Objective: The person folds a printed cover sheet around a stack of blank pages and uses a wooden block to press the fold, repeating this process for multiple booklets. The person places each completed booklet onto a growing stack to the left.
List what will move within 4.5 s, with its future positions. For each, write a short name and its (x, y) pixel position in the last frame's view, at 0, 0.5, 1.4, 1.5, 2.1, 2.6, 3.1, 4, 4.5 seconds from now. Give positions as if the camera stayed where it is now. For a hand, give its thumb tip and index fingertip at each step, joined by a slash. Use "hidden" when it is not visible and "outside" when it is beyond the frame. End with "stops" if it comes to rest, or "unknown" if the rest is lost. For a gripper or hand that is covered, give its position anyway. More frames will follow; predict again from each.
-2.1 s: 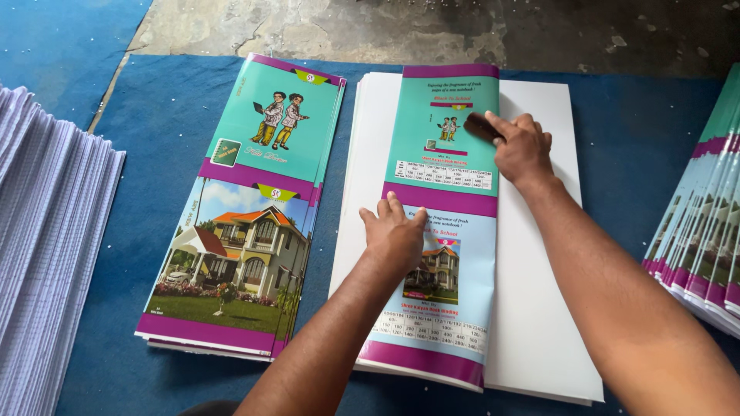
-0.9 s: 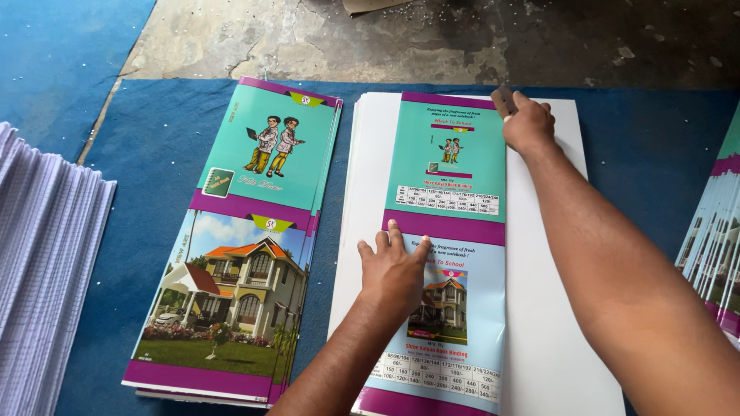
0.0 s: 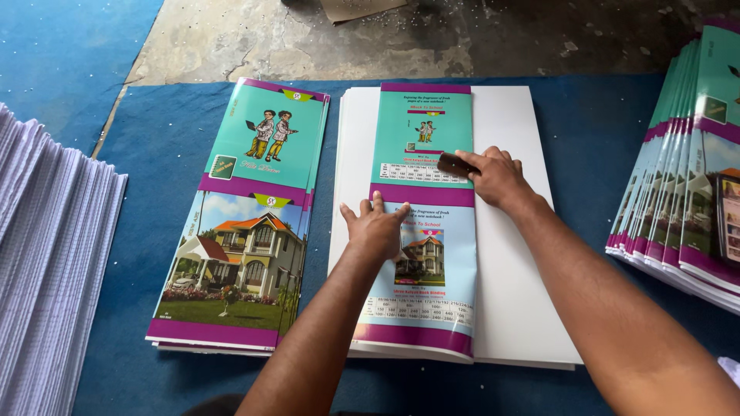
dark wooden block: (459, 166) (458, 185) (458, 253) (459, 261) (464, 324) (477, 339) (549, 303) hidden hidden
printed teal and purple cover sheet: (422, 208) (421, 208) (417, 200) (417, 202) (418, 204) (422, 204) (421, 201) (408, 204) (379, 207)
left hand: (390, 259)/(409, 205) (394, 256)/(408, 202) (400, 234)/(402, 198) (400, 235)/(401, 198) (399, 236)/(401, 199) (408, 231)/(403, 214) (458, 251)/(437, 216) (459, 275)/(429, 214) (417, 260)/(390, 229)
right hand: (469, 175)/(458, 155) (473, 190)/(455, 170) (475, 257)/(453, 237) (478, 266)/(454, 245) (483, 324)/(453, 307) (498, 333)/(465, 322) (550, 304)/(534, 279) (542, 280)/(567, 267) (539, 281)/(559, 271)

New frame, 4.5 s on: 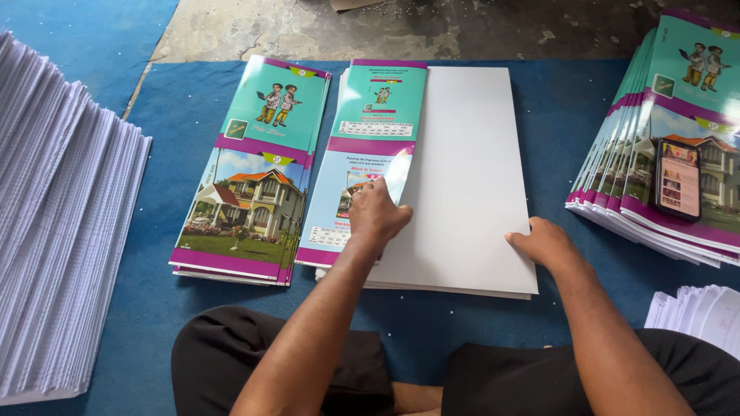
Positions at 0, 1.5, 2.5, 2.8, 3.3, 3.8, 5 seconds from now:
printed teal and purple cover sheet: (369, 159) (257, 153) stops
printed teal and purple cover sheet: (445, 176) (445, 176) (445, 176) (408, 162) (413, 161) (424, 171) (439, 166)
left hand: (401, 210)/(379, 186) (188, 186)/(192, 166) (267, 192)/(264, 182) (322, 197)/(314, 187) (330, 191)/(315, 187) (347, 207)/(337, 193) (381, 211)/(370, 208)
right hand: (508, 237)/(526, 231) (509, 236)/(525, 228) (497, 227)/(532, 216) (505, 219)/(534, 205) (520, 206)/(523, 196) (527, 206)/(537, 183) (470, 201)/(474, 168)

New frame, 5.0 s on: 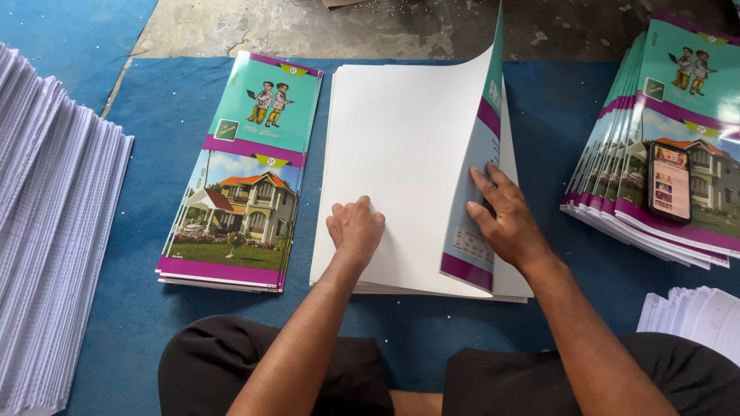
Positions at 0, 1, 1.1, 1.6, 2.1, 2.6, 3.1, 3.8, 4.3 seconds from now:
printed teal and purple cover sheet: (451, 179) (430, 154) (429, 155) (423, 154) (427, 160) (427, 165) (427, 167) (418, 167) (421, 166)
left hand: (378, 216)/(367, 213) (399, 182)/(397, 190) (396, 182)/(394, 192) (385, 181)/(386, 192) (382, 195)/(365, 182) (378, 199)/(366, 188) (373, 194)/(373, 180) (400, 203)/(399, 184) (407, 203)/(407, 172)
right hand: (471, 207)/(474, 174) (403, 221)/(405, 190) (401, 216)/(404, 188) (418, 167)/(440, 133) (419, 180)/(440, 142) (416, 184)/(437, 145) (414, 185)/(437, 148) (425, 176)/(435, 146) (423, 180)/(436, 149)

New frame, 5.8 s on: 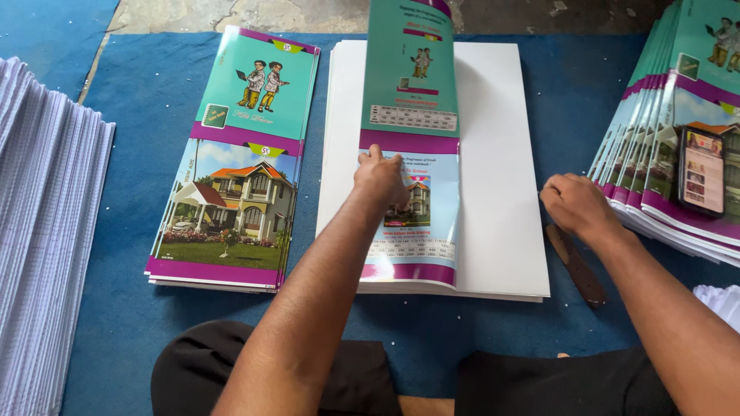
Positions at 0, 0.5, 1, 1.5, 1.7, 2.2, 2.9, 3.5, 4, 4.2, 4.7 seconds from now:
dark wooden block: (575, 265) (575, 265) (573, 266) (555, 198) (524, 188) (436, 201) (436, 166) (438, 112) (440, 76) (441, 62) (446, 36)
printed teal and purple cover sheet: (410, 153) (408, 150) (406, 149) (405, 150) (406, 150) (409, 155) (411, 153) (411, 159) (411, 162) (410, 163) (411, 171)
right hand: (548, 191)/(547, 196) (562, 247)/(575, 234) (566, 268)/(580, 256) (552, 212)/(565, 198) (536, 197)/(533, 183) (463, 211)/(443, 192) (464, 178)/(446, 160) (463, 131)/(448, 115) (462, 103)/(453, 83) (462, 87)/(455, 67) (463, 67)/(467, 44)

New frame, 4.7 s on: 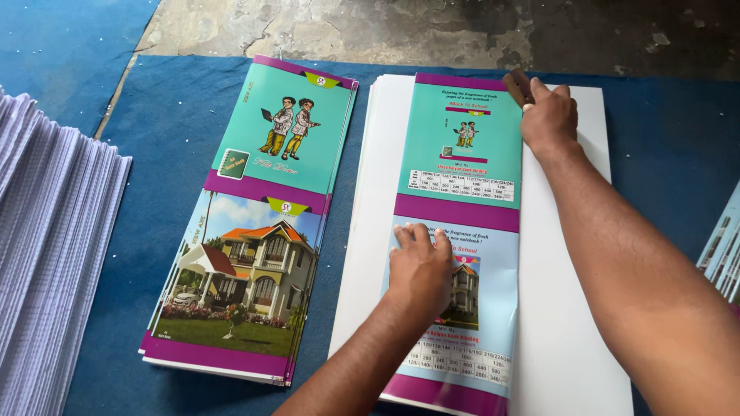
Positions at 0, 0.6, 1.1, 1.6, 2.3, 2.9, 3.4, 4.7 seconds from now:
dark wooden block: (519, 89) (516, 90) (503, 128) (500, 164) (493, 213) (485, 245) (489, 283) (496, 377)
printed teal and purple cover sheet: (457, 230) (455, 230) (454, 227) (456, 222) (452, 217) (446, 218) (449, 218) (456, 223)
left hand: (449, 272)/(436, 229) (451, 271)/(435, 229) (443, 283)/(435, 229) (442, 288)/(437, 225) (437, 273)/(433, 218) (434, 276)/(428, 217) (433, 268)/(428, 211) (444, 275)/(434, 212)
right hand: (529, 106)/(537, 78) (523, 108)/(531, 80) (519, 141)/(512, 117) (516, 174)/(507, 152) (513, 225)/(499, 201) (508, 256)/(490, 234) (510, 294)/(492, 269) (521, 382)/(492, 358)

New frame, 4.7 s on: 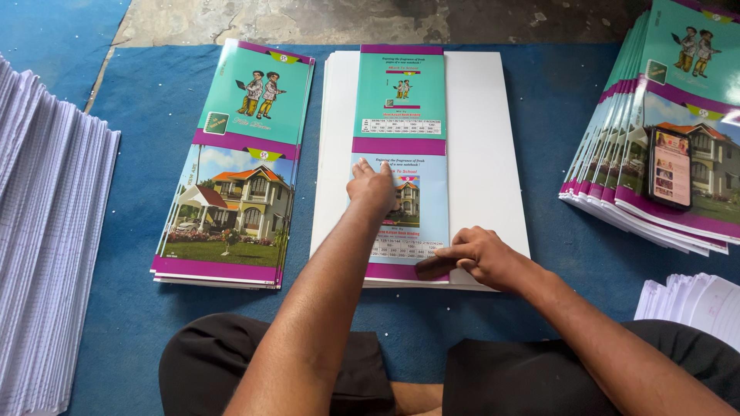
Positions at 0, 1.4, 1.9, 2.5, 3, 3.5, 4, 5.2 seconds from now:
dark wooden block: (437, 267) (549, 226) hidden hidden hidden hidden hidden hidden
printed teal and purple cover sheet: (400, 158) (401, 156) (405, 157) (401, 155) (380, 154) (344, 145) (330, 115) (252, 152)
left hand: (395, 208)/(384, 160) (395, 203)/(384, 161) (404, 198)/(401, 175) (452, 206)/(420, 161) (430, 197)/(398, 158) (382, 178)/(364, 173) (341, 152)/(332, 156) (197, 177)/(205, 164)
right hand: (455, 267)/(434, 253) (553, 226)/(552, 206) (545, 212)/(539, 201) (510, 220)/(525, 210) (512, 220)/(525, 211) (510, 218)/(523, 209) (512, 219)/(527, 212) (507, 218)/(528, 213)

